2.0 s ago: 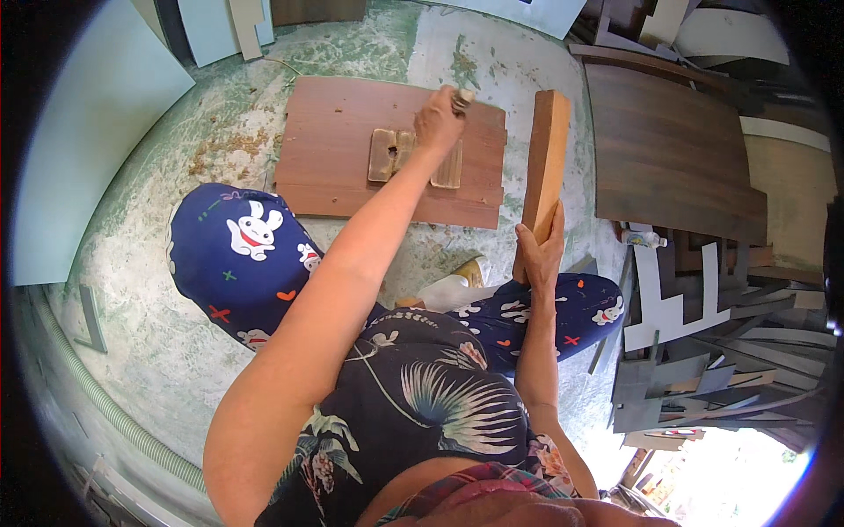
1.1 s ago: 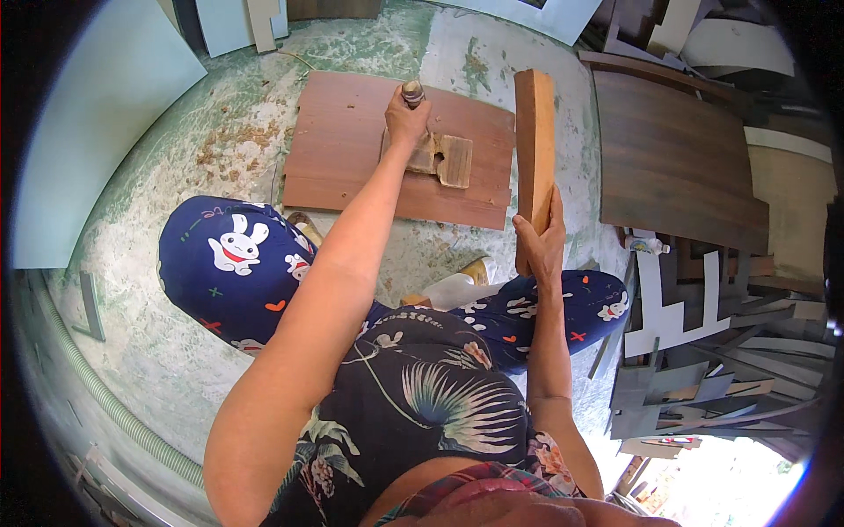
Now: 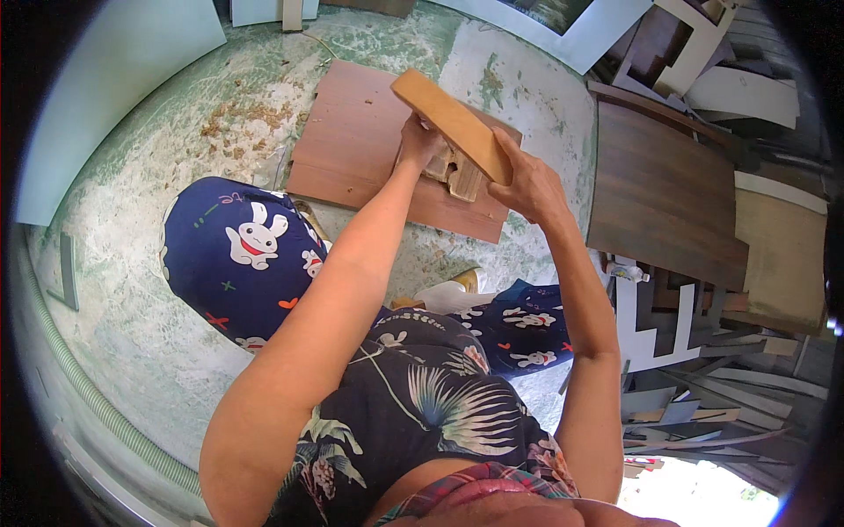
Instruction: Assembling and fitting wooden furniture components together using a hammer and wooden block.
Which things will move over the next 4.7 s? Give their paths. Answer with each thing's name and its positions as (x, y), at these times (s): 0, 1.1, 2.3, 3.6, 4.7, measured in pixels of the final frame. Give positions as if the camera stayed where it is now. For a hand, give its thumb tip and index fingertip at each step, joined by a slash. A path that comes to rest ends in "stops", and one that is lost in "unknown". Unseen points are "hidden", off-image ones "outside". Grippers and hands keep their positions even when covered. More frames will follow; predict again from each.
metal chisel with worn handle: (425, 124) (516, 156) (515, 152) (524, 173) (377, 127)
long wooden striking stick: (456, 128) (578, 202) (587, 206) (545, 219) (552, 211)
left hand: (449, 117)/(439, 111) (512, 169)/(519, 151) (511, 164)/(514, 149) (517, 176)/(525, 172) (388, 153)/(395, 138)
right hand: (502, 188)/(507, 132) (549, 249)/(581, 231) (547, 255)/(584, 236) (517, 254)/(548, 244) (527, 240)/(546, 227)

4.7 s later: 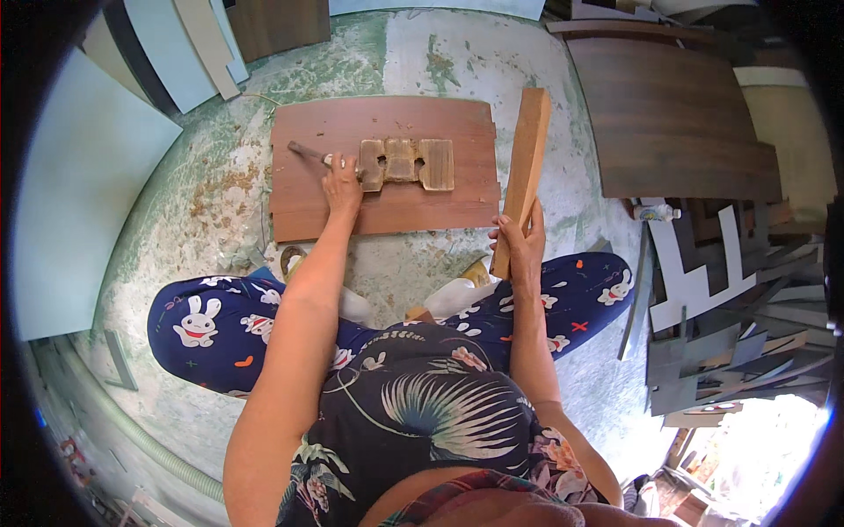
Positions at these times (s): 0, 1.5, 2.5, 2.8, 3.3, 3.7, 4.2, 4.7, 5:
metal chisel with worn handle: (324, 159) (308, 183) stops
long wooden striking stick: (524, 178) (520, 197) (517, 197) (519, 199) (521, 199) (522, 199) (521, 201) (523, 199) (522, 192)
left hand: (354, 175)/(354, 160) (407, 146)/(402, 145) (405, 149)/(402, 147) (404, 147)/(403, 147) (395, 143)/(393, 142) (375, 126)/(376, 123) (405, 149)/(403, 148) (398, 136)/(392, 141) (351, 128)/(348, 127)
right hand: (502, 220)/(526, 196) (516, 217)/(528, 206) (518, 215)/(529, 204) (517, 215)/(529, 205) (519, 215)/(529, 206) (523, 216)/(530, 205) stops

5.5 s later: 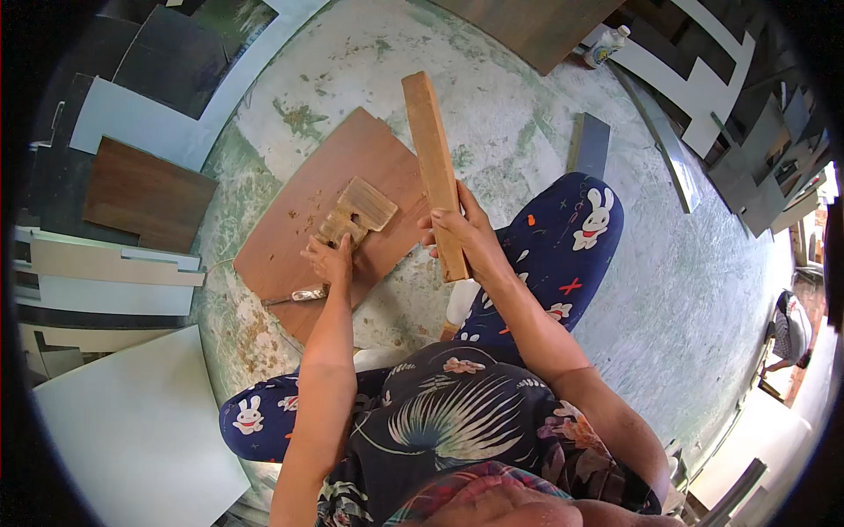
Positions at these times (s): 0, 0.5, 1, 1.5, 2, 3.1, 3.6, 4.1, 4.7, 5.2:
long wooden striking stick: (437, 174) (436, 174) (578, 137) (585, 162) (527, 153) (503, 196) stops
notched brown wooden block: (352, 220) (348, 224) (348, 219) (344, 215) (350, 199) (327, 228) (315, 235) (309, 203) (312, 195) (315, 193)
left hand: (347, 237)/(308, 238) (356, 257)/(316, 250) (342, 249)/(308, 248) (330, 237)/(333, 237) (325, 217)/(321, 210) (291, 225)/(295, 205) (268, 227)/(278, 212) (257, 209)/(263, 197) (290, 188)/(257, 190) (292, 189)/(257, 187)
right hand: (435, 211)/(442, 181) (442, 209)/(443, 179) (612, 200)/(551, 166) (585, 203)/(585, 199) (554, 221)/(564, 211) (363, 196)/(359, 190) (363, 173)/(361, 171) (350, 189)/(351, 174) (350, 193)/(347, 178) (355, 188)/(352, 173)

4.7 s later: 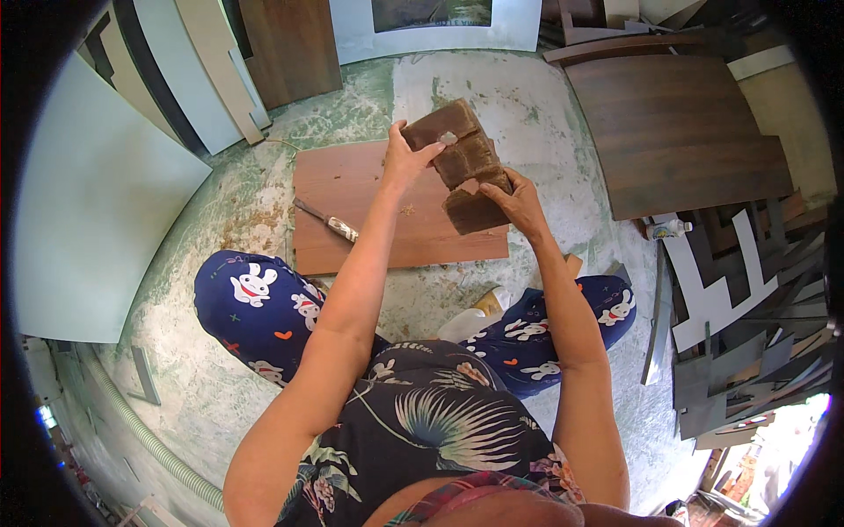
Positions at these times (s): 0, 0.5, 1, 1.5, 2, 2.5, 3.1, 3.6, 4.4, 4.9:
notched brown wooden block: (464, 163) (468, 164) (479, 170) (487, 176) (486, 177) (490, 184) (473, 176) (467, 173) (467, 183) (518, 190)
left hand: (439, 145)/(404, 122) (440, 147)/(416, 121) (451, 156)/(426, 126) (449, 169)/(432, 139) (452, 167)/(429, 146) (452, 182)/(434, 155) (447, 158)/(445, 159) (438, 155)/(450, 145) (447, 196)/(445, 197) (413, 218)/(416, 221)
right hand: (483, 187)/(483, 176) (487, 187)/(489, 177) (500, 190)/(504, 181) (506, 193)/(512, 183) (497, 198)/(511, 184) (508, 199)/(516, 189) (489, 194)/(489, 187) (485, 191)/(484, 183) (477, 201)/(482, 187) (525, 201)/(535, 197)

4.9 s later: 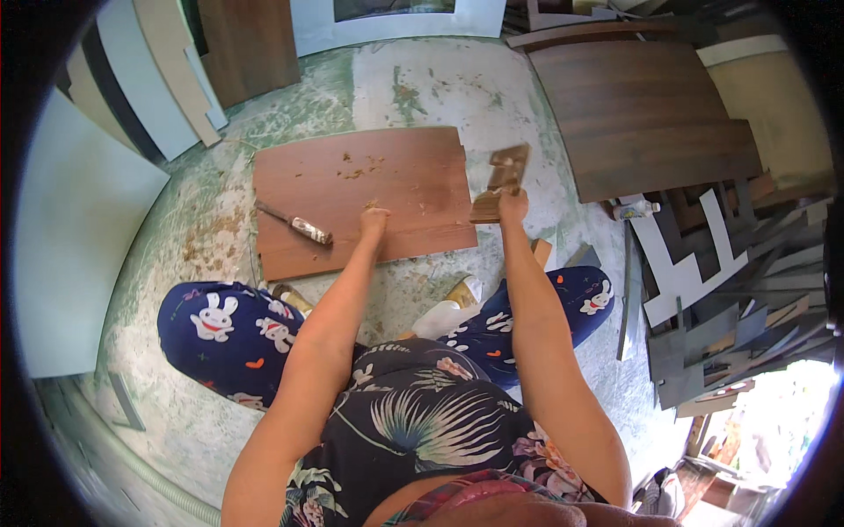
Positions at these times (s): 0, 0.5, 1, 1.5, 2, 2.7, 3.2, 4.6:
metal chisel with worn handle: (295, 223) (305, 217) (360, 192) (515, 228) (539, 236) (530, 240) stops
notched brown wooden block: (502, 183) (527, 240) (532, 227) stops
left hand: (393, 211)/(397, 213) (334, 225)/(307, 231) (368, 222)/(345, 217) (442, 243)/(441, 217) (423, 238)/(420, 222) (410, 233)/(407, 219) (419, 228)/(417, 230) (291, 243)/(281, 249)
right hand: (507, 192)/(517, 188) (532, 241)/(538, 248) (408, 203)/(413, 196) (508, 228)/(516, 230) (521, 243)/(530, 247) (513, 244)/(532, 251) (575, 179)/(596, 188) (529, 311)/(537, 306)

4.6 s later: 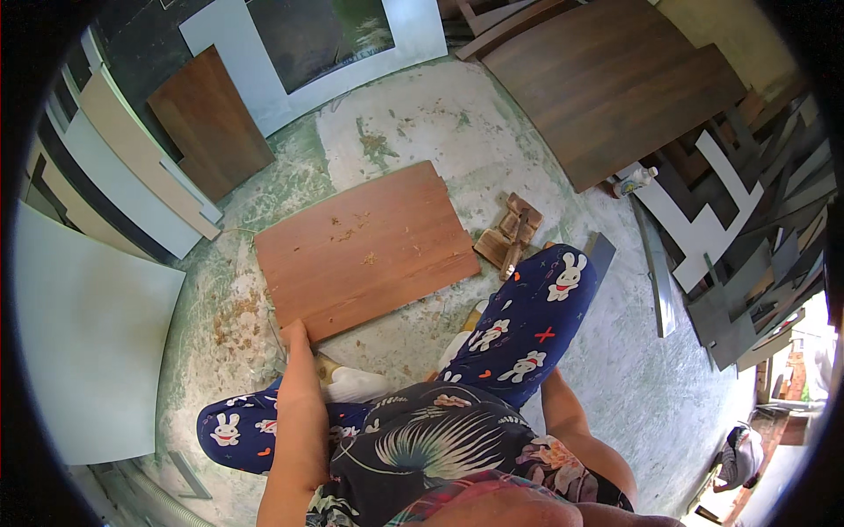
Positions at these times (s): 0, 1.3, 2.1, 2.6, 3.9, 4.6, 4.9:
reddish-brown laminate board: (368, 250) (355, 254) (359, 250) (357, 243) (399, 138) (389, 147) (377, 141)
left hand: (291, 320)/(285, 327) (291, 319)/(272, 331) (285, 320)/(275, 332) (253, 295)/(256, 302) (362, 63)/(333, 49) (328, 64)/(308, 55) (329, 92)/(308, 74)
right hand: (537, 313)/(543, 306) (690, 178)/(675, 154) (447, 257)/(476, 260) (447, 249)/(475, 258) (439, 191)/(449, 190) (387, 204)/(399, 196) (403, 194)/(391, 201)

